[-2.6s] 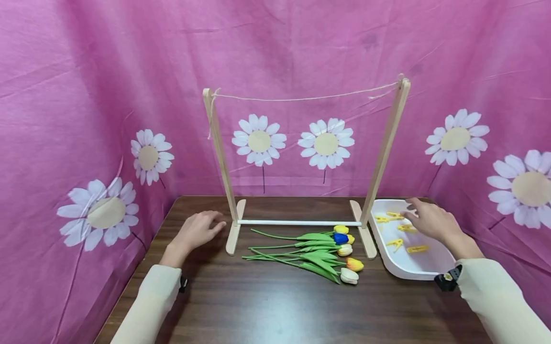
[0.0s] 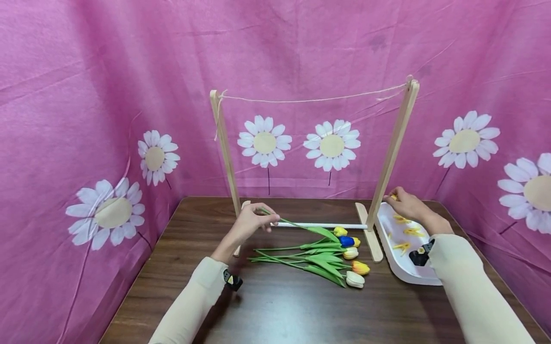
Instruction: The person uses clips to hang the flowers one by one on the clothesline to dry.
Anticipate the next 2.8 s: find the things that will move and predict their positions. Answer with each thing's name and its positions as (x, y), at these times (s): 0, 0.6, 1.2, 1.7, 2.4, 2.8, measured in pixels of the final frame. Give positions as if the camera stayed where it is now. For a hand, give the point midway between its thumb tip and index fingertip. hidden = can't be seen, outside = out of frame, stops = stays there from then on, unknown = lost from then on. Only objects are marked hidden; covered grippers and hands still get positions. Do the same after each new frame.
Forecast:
yellow tulip: (307, 227) (298, 212) (287, 196) (278, 182) (264, 151) hidden
yellow clothespin: (391, 198) (395, 187) (408, 161) (398, 145) (319, 128) hidden
left hand: (283, 218) (288, 199) (289, 184) (281, 163) (268, 128) unknown
right hand: (398, 198) (398, 185) (413, 156) (403, 143) (325, 122) unknown

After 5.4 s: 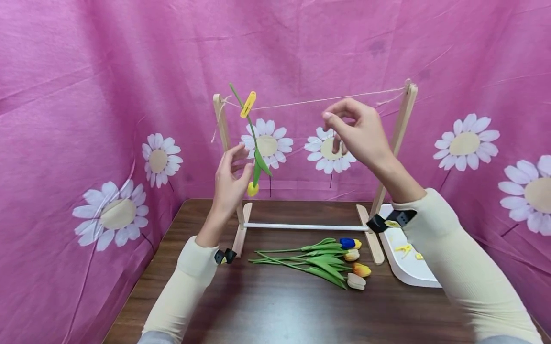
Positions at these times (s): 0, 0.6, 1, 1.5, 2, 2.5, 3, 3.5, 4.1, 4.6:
blue tulip: (310, 247) (310, 247) (310, 247) (310, 247) (309, 245) (311, 240) (314, 239) (308, 230) (299, 221) (294, 205)
yellow clothespin: hidden (404, 221) (404, 221) (404, 221) (401, 222) (399, 223) (399, 223) (392, 207) (394, 185) (408, 164)

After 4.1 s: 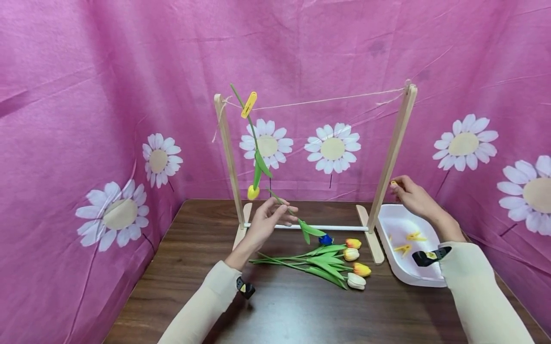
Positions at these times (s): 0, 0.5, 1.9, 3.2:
blue tulip: (300, 221) (295, 205) (282, 146) (276, 142)
yellow clothespin: (394, 185) (409, 164) (314, 129) (272, 103)
left hand: (295, 208) (303, 201) (291, 132) (282, 122)
right hand: (400, 184) (408, 160) (322, 122) (279, 88)

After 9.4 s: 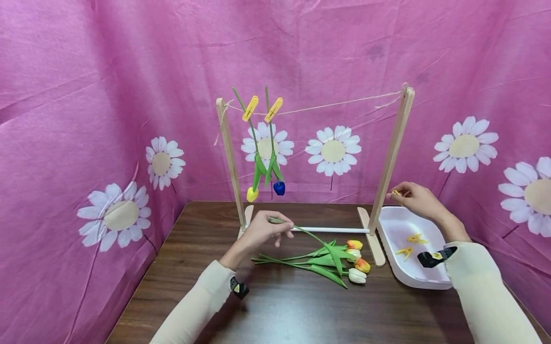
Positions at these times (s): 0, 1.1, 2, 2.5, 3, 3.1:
orange tulip: (322, 242) (309, 209) (309, 177) (302, 157) (299, 142) hidden
yellow clothespin: (397, 195) (395, 169) (342, 157) (323, 133) (309, 110) hidden
left hand: (299, 227) (313, 199) (315, 162) (312, 137) (309, 123) unknown
right hand: (399, 196) (403, 165) (349, 156) (333, 127) (322, 100) unknown

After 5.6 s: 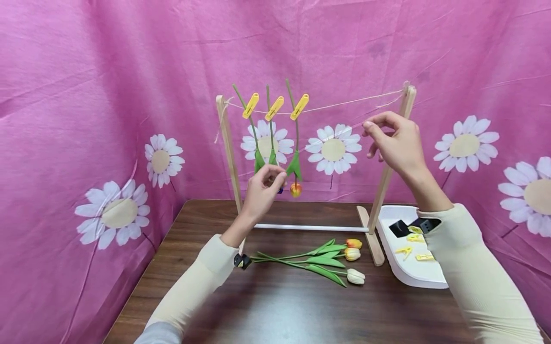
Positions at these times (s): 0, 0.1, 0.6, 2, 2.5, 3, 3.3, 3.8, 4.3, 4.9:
white tulip: (313, 268) (313, 268) (313, 268) (313, 268) (310, 264) (311, 254) (313, 251) (311, 241) (309, 235) (312, 230)
yellow clothespin: (415, 238) (415, 238) (415, 238) (415, 238) (408, 230) (402, 224) (399, 221) (397, 232) (398, 232) (397, 214)
left hand: (291, 174) (290, 183) (287, 220) (279, 260) (278, 257) (284, 241) (288, 228) (300, 224) (308, 224) (320, 225)
right hand: (372, 122) (379, 128) (418, 157) unknown

